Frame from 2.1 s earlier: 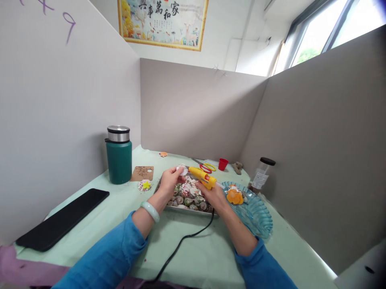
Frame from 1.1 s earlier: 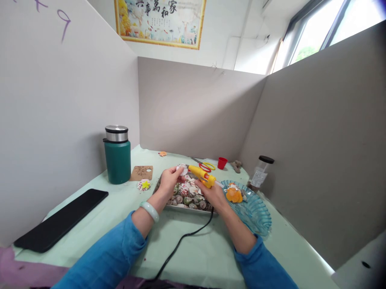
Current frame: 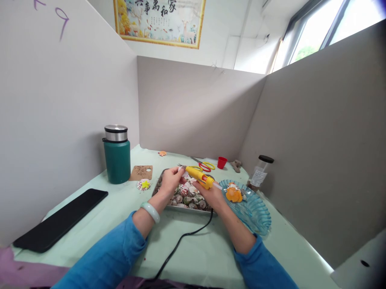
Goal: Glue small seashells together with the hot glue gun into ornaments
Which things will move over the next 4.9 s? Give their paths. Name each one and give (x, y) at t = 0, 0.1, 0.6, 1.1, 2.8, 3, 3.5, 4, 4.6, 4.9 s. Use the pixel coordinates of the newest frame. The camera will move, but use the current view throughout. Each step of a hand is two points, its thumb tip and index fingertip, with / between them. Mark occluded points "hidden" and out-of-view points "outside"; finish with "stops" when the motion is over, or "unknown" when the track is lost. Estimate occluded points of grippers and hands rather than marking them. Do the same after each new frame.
yellow hot glue gun: (200, 177) (200, 176) (201, 176) (201, 176) (201, 176) (202, 176) (210, 170) stops
white seashell ornament: (182, 169) (181, 170) (182, 169) (182, 170) (181, 169) (182, 169) (192, 175) stops
left hand: (186, 169)/(186, 174) (186, 169)/(186, 175) (186, 168)/(186, 174) (187, 169)/(187, 175) (186, 168)/(184, 176) (186, 167)/(184, 175) (195, 172)/(193, 178) (198, 176)/(195, 181) stops
right hand: (194, 182)/(196, 185) (194, 182)/(197, 186) (194, 182)/(196, 184) (194, 182)/(197, 183) (195, 181)/(196, 182) (195, 181)/(197, 182) (202, 176)/(202, 177) (202, 177)/(204, 186) stops

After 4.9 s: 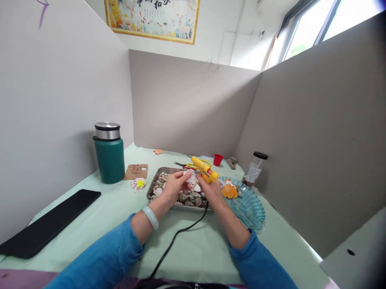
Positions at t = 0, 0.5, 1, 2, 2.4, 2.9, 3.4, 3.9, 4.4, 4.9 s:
yellow hot glue gun: (205, 168) (205, 168) (197, 174) stops
white seashell ornament: (189, 175) (190, 175) (177, 167) stops
left hand: (193, 174)/(191, 179) (193, 174)/(192, 177) (183, 166)/(182, 171) stops
right hand: (198, 174)/(199, 183) (198, 174)/(199, 182) (191, 179)/(194, 182) stops

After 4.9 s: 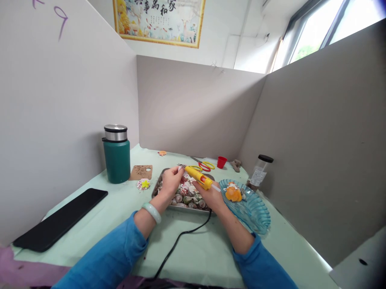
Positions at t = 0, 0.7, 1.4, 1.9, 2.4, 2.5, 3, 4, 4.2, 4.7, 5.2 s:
yellow hot glue gun: (198, 177) (201, 177) (201, 176) (202, 175) (201, 176) (201, 175) (200, 176) (200, 176) (200, 176) (201, 175) (207, 173)
white seashell ornament: (180, 169) (181, 169) (182, 169) (181, 167) (181, 168) (181, 168) (181, 168) (181, 168) (181, 169) (183, 169) (192, 176)
left hand: (185, 168)/(186, 174) (185, 168)/(185, 174) (186, 168)/(186, 174) (184, 166)/(183, 170) (184, 165)/(184, 170) (184, 165)/(184, 170) (184, 166)/(185, 169) (184, 166)/(183, 169) (184, 165)/(184, 170) (186, 167)/(185, 171) (195, 175)/(193, 179)

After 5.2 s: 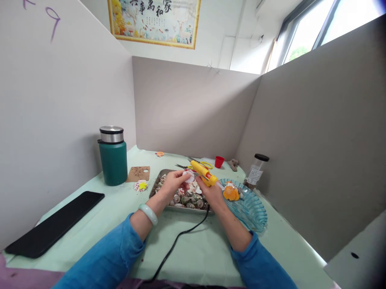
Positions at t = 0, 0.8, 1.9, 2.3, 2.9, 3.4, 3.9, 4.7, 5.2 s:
yellow hot glue gun: (204, 173) (205, 173) (196, 177) stops
white seashell ornament: (189, 177) (190, 179) (178, 170) stops
left hand: (192, 175)/(190, 180) (194, 177)/(193, 182) (185, 168)/(184, 172) (184, 168)/(184, 172) (184, 168)/(184, 174) (181, 167)/(180, 171) (181, 166)/(180, 171) (182, 167)/(182, 172) (184, 168)/(184, 174)

